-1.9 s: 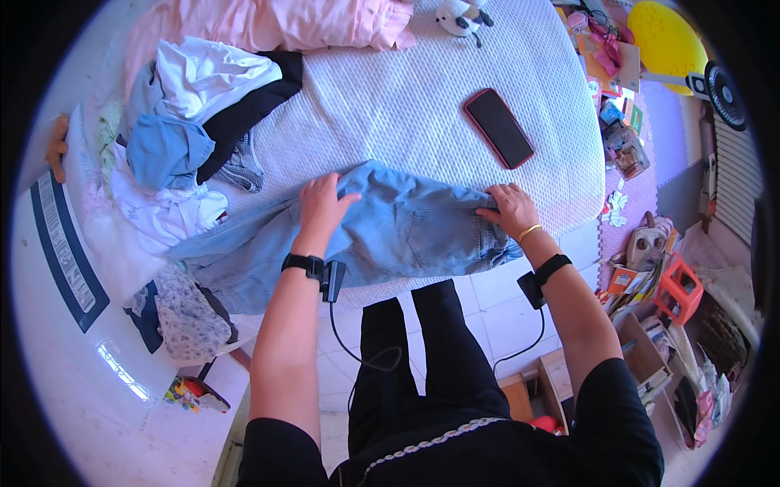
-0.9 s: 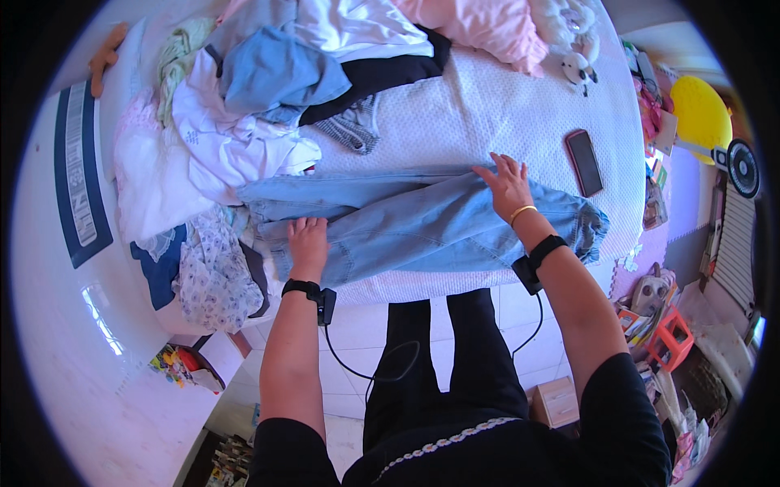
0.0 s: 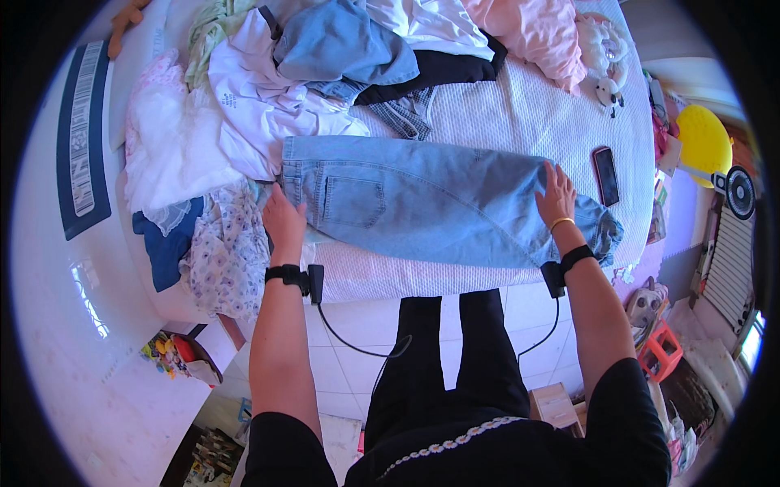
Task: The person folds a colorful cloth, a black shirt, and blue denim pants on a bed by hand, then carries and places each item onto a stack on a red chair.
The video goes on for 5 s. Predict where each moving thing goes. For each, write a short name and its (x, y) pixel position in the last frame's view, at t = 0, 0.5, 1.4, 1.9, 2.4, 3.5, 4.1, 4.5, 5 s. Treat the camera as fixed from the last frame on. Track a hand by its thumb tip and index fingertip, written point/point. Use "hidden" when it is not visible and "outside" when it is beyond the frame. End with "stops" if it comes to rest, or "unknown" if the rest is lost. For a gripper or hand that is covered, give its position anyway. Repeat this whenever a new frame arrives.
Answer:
light blue jeans: (439, 202) (443, 198) (446, 217) (436, 218) (508, 212) (520, 221) stops
left hand: (297, 211)/(273, 190) (309, 212)/(284, 203) (288, 249)/(278, 251) (311, 266)/(302, 256) (450, 270)/(436, 258) (480, 253)/(484, 236) (472, 272)/(475, 263) (465, 281)/(467, 273) (464, 253)/(471, 223)
right hand: (538, 202)/(548, 170) (521, 244)/(531, 202) (505, 258)/(507, 219) (490, 218)/(493, 182) (473, 226)/(469, 210) (562, 239)/(580, 218) (565, 238)/(576, 235) (569, 265)/(579, 261) (541, 247)/(551, 215)

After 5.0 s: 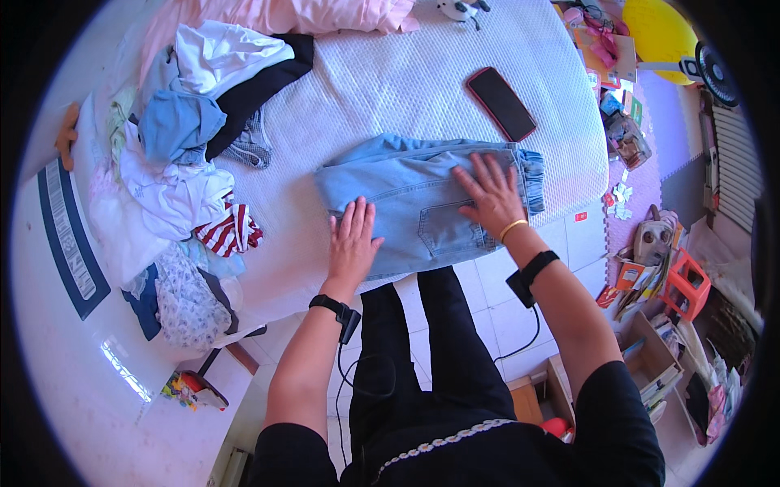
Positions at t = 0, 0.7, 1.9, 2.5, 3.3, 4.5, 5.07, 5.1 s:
light blue jeans: (424, 201) (440, 195) (432, 201) (394, 213) (376, 219) (421, 198) stops
left hand: (375, 249)/(368, 217) (374, 278)/(356, 277) (368, 235)/(344, 231) (327, 248)/(307, 244) (321, 270)/(297, 262) (410, 260)/(415, 222) (416, 267)/(426, 225) (413, 268)/(420, 229)
right hand: (465, 217)/(463, 178) (357, 195)/(348, 179) (435, 196)/(435, 151) (400, 242)/(390, 191) (398, 280)/(372, 239) (460, 192)/(464, 176) (448, 234)/(432, 168) (448, 234)/(433, 168)

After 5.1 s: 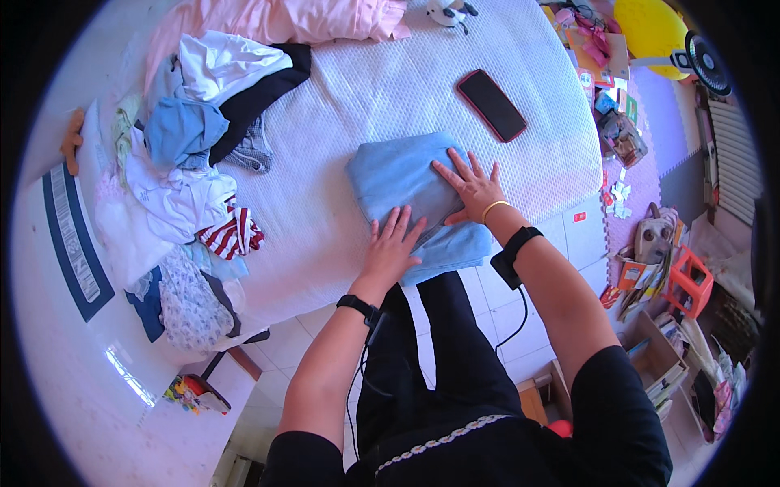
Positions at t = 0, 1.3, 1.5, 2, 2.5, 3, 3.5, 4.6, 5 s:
light blue jeans: (418, 201) (415, 211) (416, 211) (414, 209) (420, 203) (453, 257) (561, 384) outside outside
left hand: (413, 272)/(417, 233) (405, 290)/(400, 291) (410, 304)/(408, 304) (398, 258)/(383, 250) (385, 246)/(378, 204) (382, 263)/(397, 221) (455, 292)/(511, 280) (524, 438)/(537, 448) (533, 441)/(544, 449)
right hand: (446, 238)/(428, 174) (389, 229)/(365, 196) (390, 227)/(367, 195) (460, 234)/(449, 197) (451, 231)/(447, 182) (462, 276)/(475, 223) (502, 348)/(553, 322) (493, 465)/(516, 469) (508, 471)/(528, 474)

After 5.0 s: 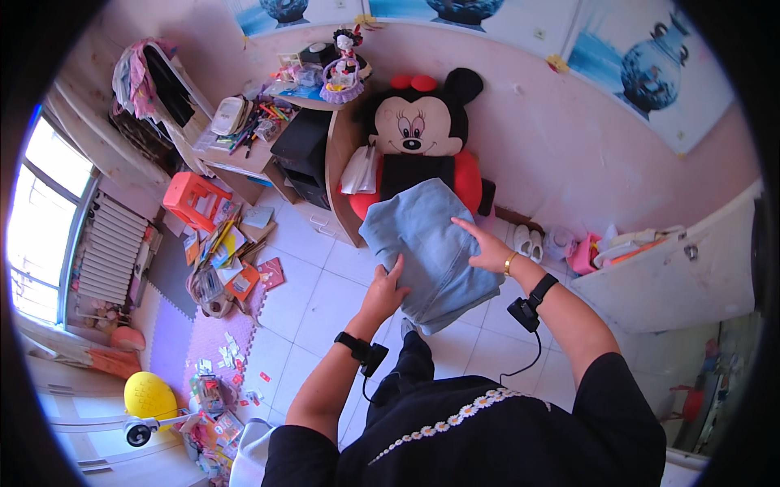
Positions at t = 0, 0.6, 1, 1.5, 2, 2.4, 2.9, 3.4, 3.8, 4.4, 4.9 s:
light blue jeans: (430, 252) (416, 190) (415, 176) (418, 182) (419, 179) (424, 186) (415, 188) (415, 188) (415, 188) hidden hidden
left hand: (403, 303)/(399, 265) (412, 265)/(403, 231) (433, 261)/(413, 235) (448, 269)/(427, 246) (415, 249)/(407, 224) (430, 258)/(424, 217) (424, 252)/(427, 219) (410, 322)/(389, 297) (411, 425)/(383, 421) outside outside
right hand: (469, 269)/(448, 228) (455, 207)/(423, 181) (442, 195)/(407, 187) (445, 198)/(412, 199) (456, 230)/(423, 212) (478, 244)/(438, 220) (466, 232)/(431, 211) (414, 280)/(381, 281) (392, 386)/(368, 408) (402, 485)/outside outside

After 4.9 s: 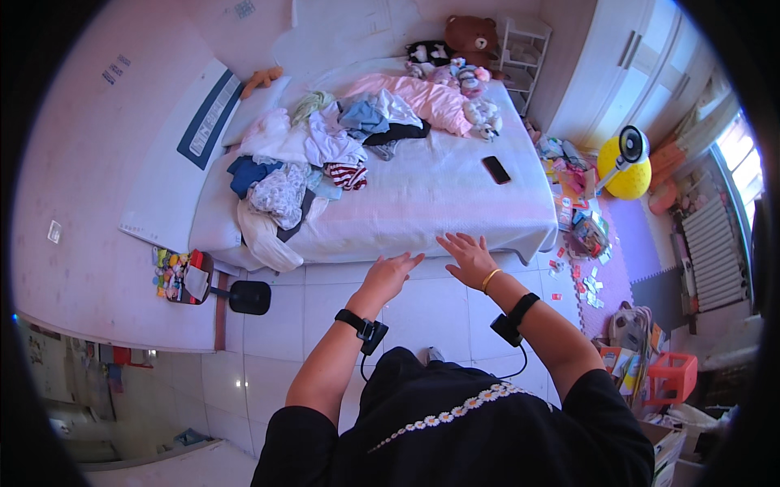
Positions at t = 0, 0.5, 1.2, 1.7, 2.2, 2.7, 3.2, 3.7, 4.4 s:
blue denim shorts: (363, 117) (363, 117) (363, 117) (363, 117) (363, 117) (362, 126) (360, 128) (372, 140) (385, 126)
left hand: (399, 285)/(419, 265) (374, 237)/(388, 218) (354, 199)/(364, 183) (360, 194)/(363, 176) (362, 199)/(363, 186) (362, 195)/(363, 183) (373, 190)/(371, 172) (363, 181)/(372, 172) (359, 188)/(369, 183)
right hand: (446, 279)/(436, 247) (414, 232)/(403, 206) (388, 189)/(380, 170) (384, 176)/(377, 161) (374, 165)/(366, 149) (381, 158)/(376, 153) (380, 185)/(376, 179) (397, 180)/(399, 176) (409, 160)/(413, 152)

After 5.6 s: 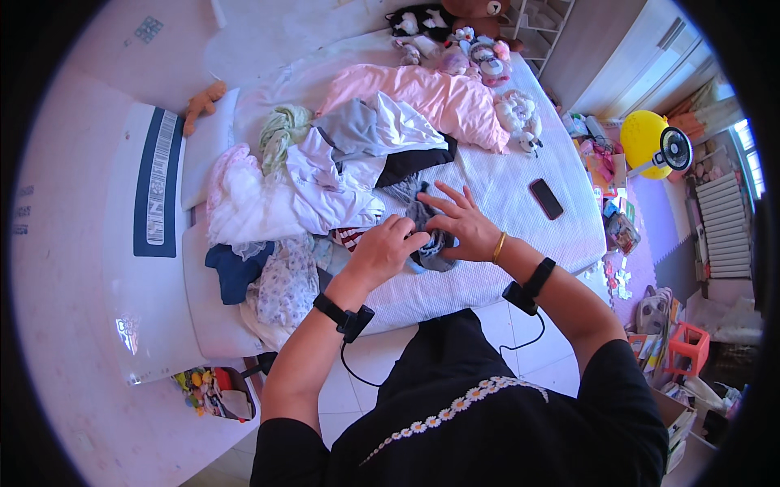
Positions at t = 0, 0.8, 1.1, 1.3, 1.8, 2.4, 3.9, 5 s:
blue denim shorts: (429, 229) (421, 210) (441, 195) (435, 200) (429, 218) (457, 232) (451, 241) (476, 225)
left hand: (403, 254)/(419, 246) (384, 205)/(391, 190) (412, 233)/(421, 224) (419, 246)/(429, 238) (408, 226)/(413, 217) (442, 266)/(432, 242) (436, 238)/(443, 229) (418, 263)/(417, 251)
right hand: (442, 258)/(421, 236) (451, 188)/(445, 181) (455, 200)/(456, 190) (449, 209)/(456, 199) (464, 231)/(434, 184) (478, 214)/(452, 184) (442, 256)/(444, 215) (511, 224)/(497, 202)

